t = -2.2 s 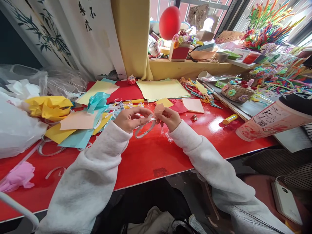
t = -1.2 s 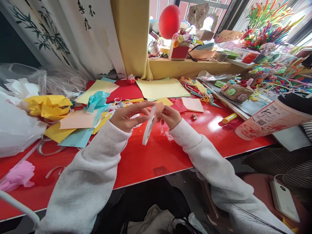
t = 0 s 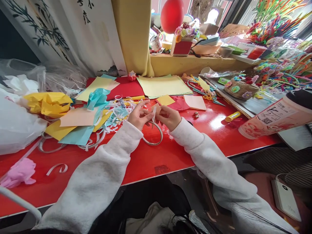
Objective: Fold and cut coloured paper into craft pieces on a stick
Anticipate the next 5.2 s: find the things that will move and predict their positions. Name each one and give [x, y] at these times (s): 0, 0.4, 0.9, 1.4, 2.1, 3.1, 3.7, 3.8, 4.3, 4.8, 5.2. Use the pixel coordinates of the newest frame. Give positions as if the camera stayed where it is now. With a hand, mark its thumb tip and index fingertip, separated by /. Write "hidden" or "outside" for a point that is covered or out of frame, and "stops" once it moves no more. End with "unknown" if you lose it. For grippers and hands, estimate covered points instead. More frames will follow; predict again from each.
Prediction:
white double-sided tape roll: [152, 133] [152, 133] [151, 134] [149, 135] [147, 136] [150, 135] [142, 135] [137, 133] [134, 138] [134, 139] [141, 135]
folded peach paper piece: [157, 110] [156, 110] [156, 111] [154, 113] [153, 114] [152, 112] [152, 115] [152, 113] [152, 113] [152, 116] [156, 110]
left hand: [157, 114]/[150, 101] [157, 114]/[151, 102] [157, 115]/[152, 105] [158, 115]/[153, 110] [158, 116]/[153, 114] [156, 114]/[152, 111] [151, 113]/[148, 110] [147, 112]/[146, 108] [153, 113]/[150, 114] [154, 115]/[149, 116] [153, 110]/[152, 109]
right hand: [155, 116]/[155, 113] [154, 117]/[154, 114] [155, 117]/[154, 114] [155, 118]/[153, 115] [157, 111]/[152, 114] [152, 120]/[149, 114] [153, 117]/[150, 116] [154, 117]/[152, 117] [153, 116]/[151, 119] [152, 119]/[152, 123] [154, 113]/[157, 117]

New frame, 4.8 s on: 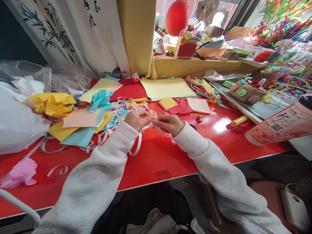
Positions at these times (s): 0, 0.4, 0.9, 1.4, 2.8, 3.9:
white double-sided tape roll: [135, 142] [143, 138] [153, 138] [155, 129] [152, 141] [150, 141]
folded peach paper piece: [154, 119] [158, 112] [158, 112] [155, 112] [154, 112] [152, 113]
left hand: [156, 118]/[152, 119] [156, 113]/[154, 111] [159, 121]/[158, 111] [158, 118]/[153, 117] [158, 114]/[151, 102] [156, 112]/[150, 108]
right hand: [154, 122]/[154, 126] [157, 116]/[159, 120] [157, 115]/[159, 120] [155, 117]/[157, 121] [155, 118]/[155, 119] [155, 119]/[154, 120]

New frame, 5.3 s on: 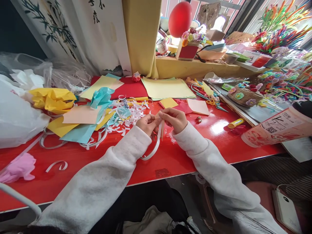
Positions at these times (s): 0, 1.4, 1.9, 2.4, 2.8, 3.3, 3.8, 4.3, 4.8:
white double-sided tape roll: [151, 143] [151, 142] [152, 143] [152, 143] [154, 142] [159, 142] [148, 106] [143, 113] [144, 112]
folded peach paper piece: [159, 118] [163, 113] [166, 112] [167, 111] [172, 109] [176, 106] [167, 102] [152, 116] [153, 124]
left hand: [164, 117]/[160, 121] [166, 119]/[162, 123] [168, 120]/[165, 124] [168, 120]/[165, 128] [169, 122]/[167, 128] [169, 122]/[168, 124] [154, 107]/[147, 96] [146, 103]/[131, 89] [154, 110]/[142, 88]
right hand: [160, 112]/[160, 115] [163, 110]/[163, 116] [165, 108]/[167, 115] [167, 106]/[168, 114] [174, 102]/[174, 112] [182, 98]/[178, 107] [179, 106]/[174, 102] [161, 124]/[153, 120] [154, 123]/[152, 123]

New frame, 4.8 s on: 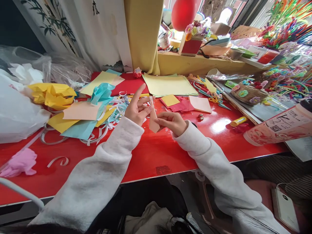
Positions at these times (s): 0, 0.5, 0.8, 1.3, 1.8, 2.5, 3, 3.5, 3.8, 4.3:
white double-sided tape roll: [146, 108] [151, 109] [145, 106] [143, 110] [155, 110] [156, 112] [158, 113] [160, 116] stops
folded peach paper piece: [154, 121] [154, 122] [155, 120] [151, 122] [160, 129] [163, 133] [168, 139] [170, 141] stops
black-handled scissors: [179, 121] [179, 121] [179, 121] [179, 121] [188, 126] [180, 135] [176, 138] stops
left hand: [156, 106]/[143, 84] [155, 108]/[143, 86] [154, 105]/[141, 86] [156, 105]/[155, 104] [166, 120]/[166, 102] [165, 123]/[163, 105] [172, 129]/[166, 108] [171, 131]/[168, 111] [172, 131]/[168, 110] [172, 130]/[167, 108]
right hand: [155, 120]/[153, 119] [153, 123]/[154, 125] [154, 120]/[156, 123] [154, 126]/[155, 128] [190, 130]/[192, 124] [181, 144]/[171, 130] [178, 148]/[165, 139] [177, 145]/[166, 139] [175, 144]/[169, 141] [175, 142]/[176, 146]

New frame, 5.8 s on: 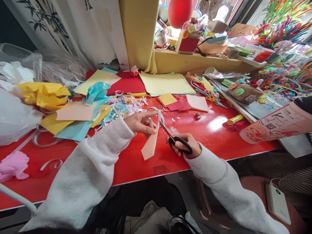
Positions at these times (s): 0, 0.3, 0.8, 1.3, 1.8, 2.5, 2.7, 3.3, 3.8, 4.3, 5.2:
white double-sided tape roll: [156, 116] [154, 119] [149, 110] [153, 116] [158, 124] [160, 130] [159, 131] [157, 130] [155, 122] stops
folded peach paper piece: [150, 146] [137, 141] [130, 139] [140, 147] [141, 151] [138, 148] [136, 148] [129, 150] [146, 138] [153, 124] [157, 124]
black-handled scissors: [174, 140] [172, 142] [174, 138] [172, 142] [173, 141] [178, 150] [178, 153] [177, 153] [169, 138] stops
left hand: [158, 133]/[162, 112] [149, 133]/[162, 117] [145, 122]/[158, 105] [152, 134]/[164, 112] [156, 141]/[166, 117] [155, 143]/[166, 127] [154, 145]/[166, 130] [149, 148]/[164, 132] [155, 124]/[157, 117] [157, 113]/[153, 111] [153, 104]/[155, 108]
right hand: [173, 143]/[166, 143] [172, 147]/[163, 147] [183, 151]/[161, 137] [178, 150]/[162, 147] [176, 148]/[164, 147] [183, 164]/[170, 156] [180, 170]/[169, 158] [178, 168]/[178, 161] [173, 146]/[170, 130] [154, 122]/[151, 121] [160, 120]/[154, 124]

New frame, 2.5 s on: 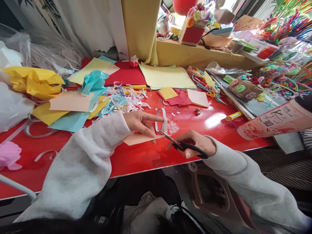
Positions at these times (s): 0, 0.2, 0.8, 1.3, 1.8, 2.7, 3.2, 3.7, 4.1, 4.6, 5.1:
white double-sided tape roll: [161, 122] [160, 123] [158, 122] [156, 113] [156, 113] [156, 113] [156, 113] [156, 113] [163, 113] [158, 85] [158, 79]
folded peach paper piece: [139, 138] [137, 139] [129, 141] [148, 128] [157, 113] [161, 113] [157, 112] [192, 119] [210, 123] [221, 124] [221, 124]
black-handled scissors: [178, 144] [177, 147] [177, 147] [168, 132] [167, 130] [167, 130] [167, 130] [167, 130] [167, 130] [169, 125] [177, 127]
left hand: [156, 136]/[167, 120] [154, 138]/[167, 123] [149, 141]/[164, 125] [155, 117]/[158, 110] [158, 105]/[154, 103] [154, 95]/[156, 99] [151, 96]/[150, 91] [149, 107]/[153, 99] [151, 115]/[154, 115] [148, 102]/[152, 105] [154, 106]/[156, 103]
right hand: [183, 156]/[169, 149] [180, 163]/[168, 151] [178, 161]/[177, 155] [172, 139]/[169, 124] [155, 114]/[151, 114] [161, 113]/[154, 117] [157, 113]/[152, 115] [192, 124]/[187, 120] [202, 121]/[205, 113] [169, 131]/[170, 121] [168, 127]/[178, 103]

